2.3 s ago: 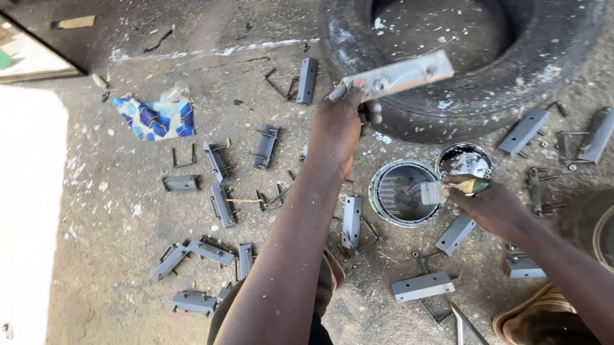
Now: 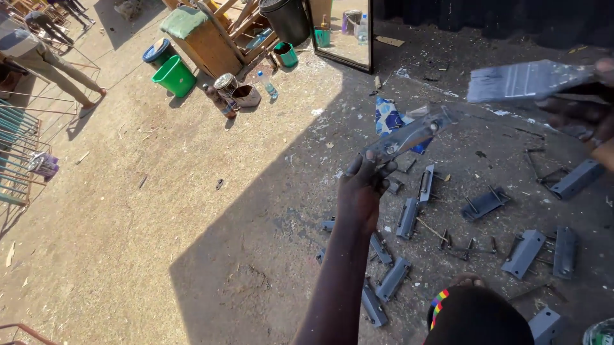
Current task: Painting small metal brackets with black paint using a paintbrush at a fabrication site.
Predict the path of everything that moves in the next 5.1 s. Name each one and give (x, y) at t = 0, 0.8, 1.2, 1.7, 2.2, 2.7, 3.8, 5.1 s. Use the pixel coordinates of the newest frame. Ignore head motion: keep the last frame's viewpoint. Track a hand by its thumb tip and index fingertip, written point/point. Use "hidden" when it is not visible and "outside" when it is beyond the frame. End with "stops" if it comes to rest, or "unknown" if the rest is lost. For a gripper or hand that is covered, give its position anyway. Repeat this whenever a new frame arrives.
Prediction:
grey metal angle bracket: (408, 136) outside outside outside outside outside outside outside
paintbrush with green-tipped handle: (547, 79) outside outside hidden outside hidden outside outside
left hand: (374, 154)/(381, 155) outside outside outside outside outside outside outside
right hand: (583, 61)/(557, 74) outside outside unknown

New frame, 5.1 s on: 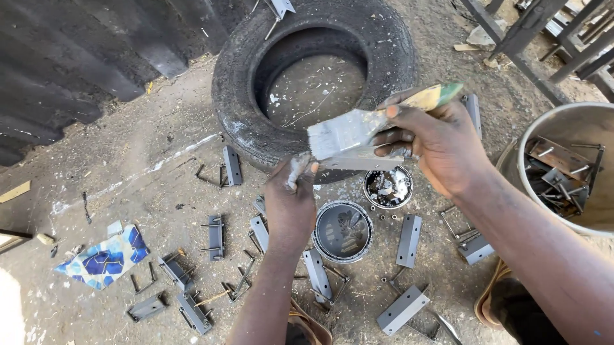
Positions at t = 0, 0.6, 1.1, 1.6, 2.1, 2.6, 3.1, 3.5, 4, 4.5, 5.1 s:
grey metal angle bracket: (357, 161) (342, 150) (325, 149) (339, 158) (315, 151) (313, 154) (335, 175) (353, 179) (321, 176) (318, 177) (320, 182)
paintbrush with green-tipped handle: (384, 119) (390, 117) (402, 119) (389, 116) (411, 126) (412, 111) (378, 134) (380, 127) (398, 125) (355, 180) (358, 185)
left hand: (312, 171)/(316, 158) (304, 162)/(308, 156) (284, 166)/(290, 152) (293, 174)/(301, 155) (275, 165)/(279, 149) (270, 164)/(273, 150) (298, 182)/(301, 169) (311, 180)/(315, 165) (285, 175)/(283, 166) (311, 180)/(303, 174) (320, 183)/(316, 177)
right hand: (395, 110)/(390, 116) (401, 105)/(399, 111) (402, 117)/(405, 113) (388, 123)/(379, 115) (416, 117)/(411, 113) (414, 112)/(412, 107) (380, 134)/(378, 129) (385, 120)/(380, 119) (399, 116)/(394, 117) (337, 185)/(343, 185) (340, 198)/(348, 192)

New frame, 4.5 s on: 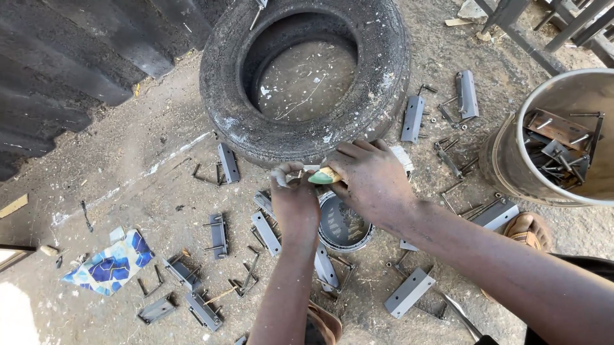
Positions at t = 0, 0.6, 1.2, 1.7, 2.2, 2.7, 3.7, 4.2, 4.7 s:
grey metal angle bracket: (313, 169) (315, 174) (344, 199) (351, 218) (330, 210) (321, 157) (324, 148) (325, 150) (334, 149)
paintbrush with green-tipped handle: (350, 169) (354, 173) (360, 177) (361, 191) (415, 94) (378, 140) (358, 142) (352, 165) (357, 152)
left hand: (305, 172)/(297, 167) (315, 174)/(310, 169) (332, 187)/(331, 186) (330, 210)/(332, 205) (306, 207)/(300, 214) (295, 188)/(293, 194) (303, 184)/(299, 187) (300, 180)/(298, 188) (304, 185)/(303, 188)
right hand: (332, 175)/(338, 175) (337, 188)/(344, 181) (349, 186)/(353, 180) (354, 201)/(352, 199) (396, 105)/(400, 121) (373, 125)/(379, 136) (359, 157)/(364, 148) (349, 170)/(351, 158) (360, 153)/(369, 137)

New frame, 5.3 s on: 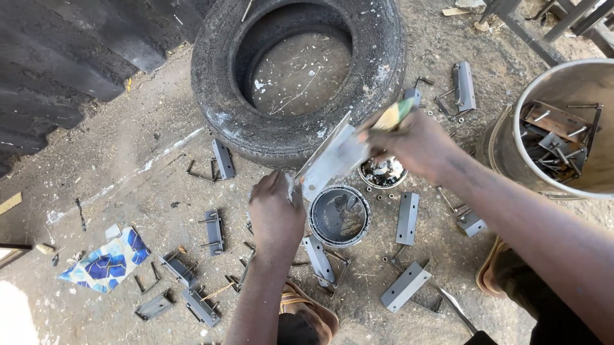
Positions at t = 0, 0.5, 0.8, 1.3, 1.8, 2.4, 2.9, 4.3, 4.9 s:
grey metal angle bracket: (326, 156) (326, 152) (327, 157) (337, 152) (336, 152) (345, 164) (343, 150) (295, 145) (264, 145)
paintbrush with green-tipped handle: (365, 137) (404, 106) (358, 156) (367, 175) (405, 113) (378, 121) (412, 87) (356, 186) (342, 204)
left hand: (294, 187)/(294, 188) (294, 180)/(293, 181) (300, 182)/(299, 184) (303, 179)/(302, 184) (301, 178)/(299, 186) (308, 176)/(314, 172) (301, 170)/(306, 168) (273, 168)/(277, 165) (239, 162)/(245, 154)
right hand: (371, 142)/(373, 129) (399, 106)/(400, 103) (360, 152)/(358, 147) (367, 179)/(361, 178) (384, 140)/(377, 129) (383, 131)/(391, 109) (408, 103)/(405, 85) (355, 194)/(353, 182) (343, 210)/(343, 206)

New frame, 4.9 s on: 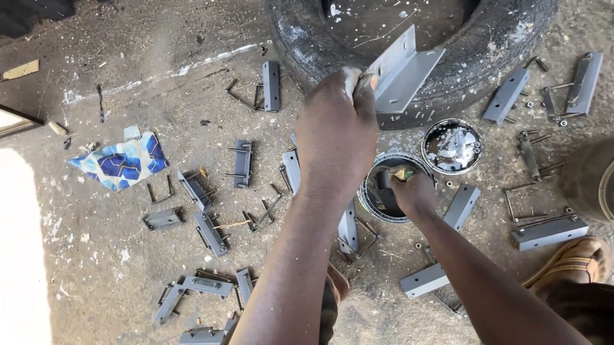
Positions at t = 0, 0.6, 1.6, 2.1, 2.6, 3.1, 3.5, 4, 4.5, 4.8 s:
grey metal angle bracket: (401, 71) (441, 71) (501, 116) (509, 94) (517, 90) (507, 83) (512, 95) (487, 94) (473, 103) (473, 100)
paintbrush with green-tipped handle: (395, 176) (470, 155) outside outside outside outside outside outside outside outside
left hand: (362, 84)/(360, 78) (379, 96)/(374, 83) (448, 102)/(434, 105) (443, 87)/(439, 105) (439, 84)/(436, 99) (436, 83)/(431, 96) (440, 86)/(433, 93) (419, 101)/(419, 101) (407, 109)/(399, 81) (417, 112)/(416, 100)
right hand: (396, 183)/(395, 180) (466, 164)/(469, 156) (612, 104)/(605, 80) outside outside outside outside outside outside outside

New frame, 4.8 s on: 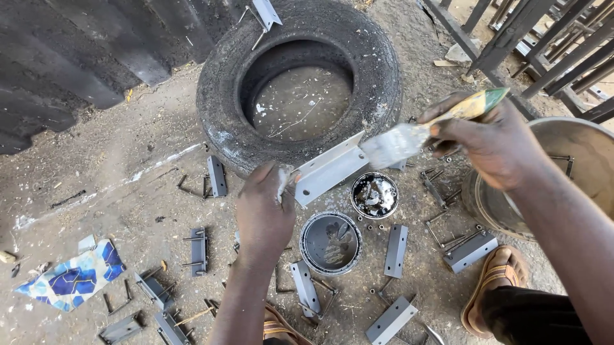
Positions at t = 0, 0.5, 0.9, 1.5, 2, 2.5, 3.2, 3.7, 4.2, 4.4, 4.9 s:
grey metal angle bracket: (329, 171) (337, 170) (346, 167) (349, 172) (346, 171) (336, 172) (350, 214) (337, 186) (328, 187) (325, 187) (185, 184)
paintbrush with green-tipped handle: (432, 127) (448, 116) (456, 104) (419, 131) (454, 109) (462, 112) (364, 193) (369, 186) (363, 200) (361, 197) (330, 250)
left hand: (296, 185)/(292, 178) (298, 183)/(285, 169) (300, 172)/(304, 179) (305, 171)/(315, 177) (300, 173)/(307, 177) (289, 178)/(299, 181) (337, 205)/(335, 199) (337, 194)/(347, 213) (326, 197)/(337, 215) (317, 198)/(325, 210) (152, 213)/(160, 223)
right hand: (431, 134)/(423, 131) (447, 118)/(444, 116) (451, 115)/(452, 104) (421, 147)/(405, 138) (441, 116)/(443, 107) (458, 115)/(447, 108) (359, 198)/(355, 197) (352, 191)/(357, 188) (339, 208)/(347, 203) (335, 211)/(340, 200) (320, 262)/(334, 264)

